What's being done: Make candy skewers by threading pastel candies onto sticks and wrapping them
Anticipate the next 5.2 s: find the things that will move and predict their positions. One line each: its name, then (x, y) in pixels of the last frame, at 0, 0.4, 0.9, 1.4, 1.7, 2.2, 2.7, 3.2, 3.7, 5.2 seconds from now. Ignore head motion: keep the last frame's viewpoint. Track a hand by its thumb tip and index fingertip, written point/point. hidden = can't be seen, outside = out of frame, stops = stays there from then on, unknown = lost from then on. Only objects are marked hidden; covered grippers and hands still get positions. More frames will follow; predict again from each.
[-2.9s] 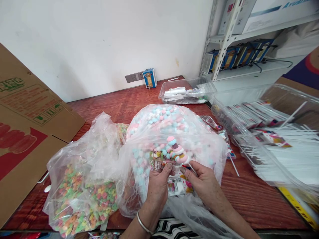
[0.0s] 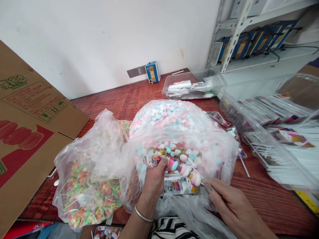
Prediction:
pastel marshmallow skewer: (188, 173) (185, 173) (182, 175) (181, 171) (179, 173) (177, 171) (178, 168) (176, 165) (180, 164) (180, 160)
printed clear candy wrapper: (159, 161) (159, 161) (160, 158) (160, 156) (158, 154) (158, 153) (162, 152) (155, 151) (159, 150) (163, 142)
left hand: (166, 157)/(161, 156) (165, 157)/(163, 157) (166, 155)/(166, 153) (166, 152)/(164, 151) (163, 153)/(165, 148) (162, 150)/(168, 155) (166, 151)/(175, 156) (160, 148)/(162, 147) (172, 152)/(175, 148) (164, 138)/(168, 142)
right hand: (207, 189)/(200, 189) (196, 187)/(193, 196) (199, 190)/(192, 190) (195, 187)/(190, 187) (192, 184)/(188, 194) (188, 185)/(187, 189) (186, 182)/(184, 186) (187, 178)/(181, 177) (191, 180)/(187, 175) (196, 182)/(191, 175)

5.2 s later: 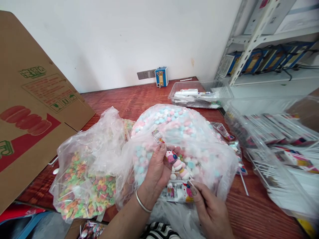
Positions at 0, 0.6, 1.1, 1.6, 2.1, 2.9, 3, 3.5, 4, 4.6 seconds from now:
pastel marshmallow skewer: (178, 166) (179, 166) (179, 167) (181, 167) (184, 167) (179, 167) (180, 166) (182, 161) (177, 158) (175, 160)
printed clear candy wrapper: (164, 146) (166, 146) (169, 149) (172, 147) (174, 146) (162, 147) (164, 147) (171, 138) (165, 139) (163, 142)
left hand: (165, 143)/(168, 146) (170, 146)/(173, 146) (170, 150)/(175, 151) (174, 149)/(179, 151) (175, 153)/(184, 152) (170, 149)/(170, 150) (171, 150)/(170, 151) (172, 147)/(176, 140) (169, 135)/(171, 141) (164, 137)/(172, 143)
right hand: (192, 191)/(187, 184) (193, 183)/(188, 194) (190, 185)/(186, 179) (188, 183)/(185, 185) (192, 180)/(189, 187) (188, 185)/(182, 179) (191, 184)/(186, 174) (193, 173)/(189, 181) (188, 175)/(178, 178) (189, 181)/(182, 170)

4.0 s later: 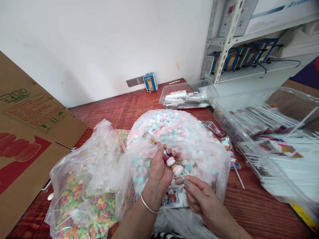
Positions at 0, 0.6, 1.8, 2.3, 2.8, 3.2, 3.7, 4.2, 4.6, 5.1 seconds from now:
pastel marshmallow skewer: (173, 165) (171, 166) (178, 163) (175, 166) (174, 166) (176, 166) (177, 168) (174, 171) (177, 168) (178, 168)
printed clear candy wrapper: (159, 147) (158, 150) (165, 147) (162, 150) (164, 151) (163, 154) (165, 156) (162, 158) (165, 153) (163, 156)
left hand: (163, 143)/(165, 148) (159, 145)/(167, 149) (160, 145)/(169, 139) (162, 142)/(165, 145) (164, 146)/(168, 151) (168, 151)/(170, 151) (168, 154)/(176, 159) (159, 152)/(167, 156) (165, 155)/(179, 158) (164, 151)/(172, 158)
right hand: (185, 181)/(176, 185) (187, 186)/(179, 175) (191, 175)/(186, 183) (190, 179)/(186, 192) (184, 180)/(183, 190) (185, 179)/(183, 188) (187, 181)/(185, 190) (188, 188)/(186, 192) (189, 183)/(191, 196) (189, 177)/(188, 188)

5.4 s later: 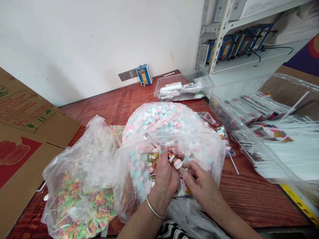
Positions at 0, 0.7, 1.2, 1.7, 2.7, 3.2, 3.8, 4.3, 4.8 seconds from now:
left hand: (165, 144)/(171, 151) (159, 141)/(163, 145) (162, 142)/(167, 141) (161, 141)/(167, 146) (159, 141)/(164, 140) (161, 143)/(165, 141) (166, 145)/(169, 146) (165, 143)/(166, 145) (162, 142)/(168, 145)
right hand: (182, 170)/(182, 172) (185, 173)/(184, 183) (186, 171)/(184, 179) (188, 168)/(185, 180) (184, 172)/(182, 178) (187, 171)/(183, 169) (184, 166)/(181, 172) (182, 174)/(184, 183) (182, 169)/(178, 181)

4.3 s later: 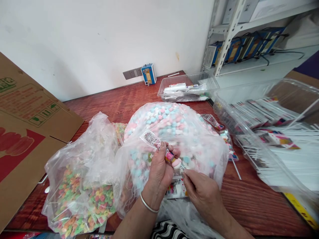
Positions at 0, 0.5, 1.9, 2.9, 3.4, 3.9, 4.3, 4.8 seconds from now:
printed clear candy wrapper: (159, 147) (162, 147) (165, 147) (158, 150) (160, 153) (163, 147) (170, 151) (161, 150)
left hand: (168, 143)/(168, 146) (165, 143)/(170, 145) (170, 144)/(173, 150) (157, 137)/(159, 140) (160, 138)/(160, 141) (164, 143)/(168, 141) (172, 146)/(178, 148) (163, 142)/(165, 143)
right hand: (183, 176)/(185, 185) (183, 170)/(179, 182) (179, 168)/(178, 176) (179, 176)/(180, 186) (180, 176)/(182, 187) (179, 173)/(180, 182) (182, 163)/(178, 160) (181, 171)/(177, 175)

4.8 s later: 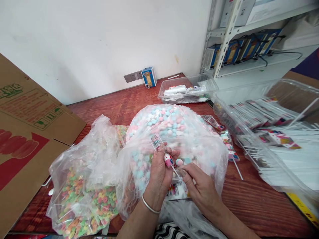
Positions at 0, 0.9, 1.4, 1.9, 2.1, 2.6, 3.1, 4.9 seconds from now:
pastel marshmallow skewer: (168, 160) (179, 151) (179, 156) (179, 159) (179, 157) (179, 157) (176, 157) hidden
printed clear candy wrapper: (162, 151) (173, 143) (173, 148) (173, 149) (173, 148) (172, 149) (171, 149) hidden
left hand: (164, 143)/(166, 144) (185, 160)/(183, 170) (179, 157)/(185, 157) (178, 158)/(185, 158) (180, 159)/(182, 163) (184, 161)/(185, 170) (181, 162)/(180, 160) unknown
right hand: (182, 171)/(178, 176) (184, 164)/(182, 173) (185, 167)/(184, 177) (186, 167)/(185, 179) (185, 168)/(184, 180) (187, 163)/(188, 171) (180, 166)/(181, 171) outside

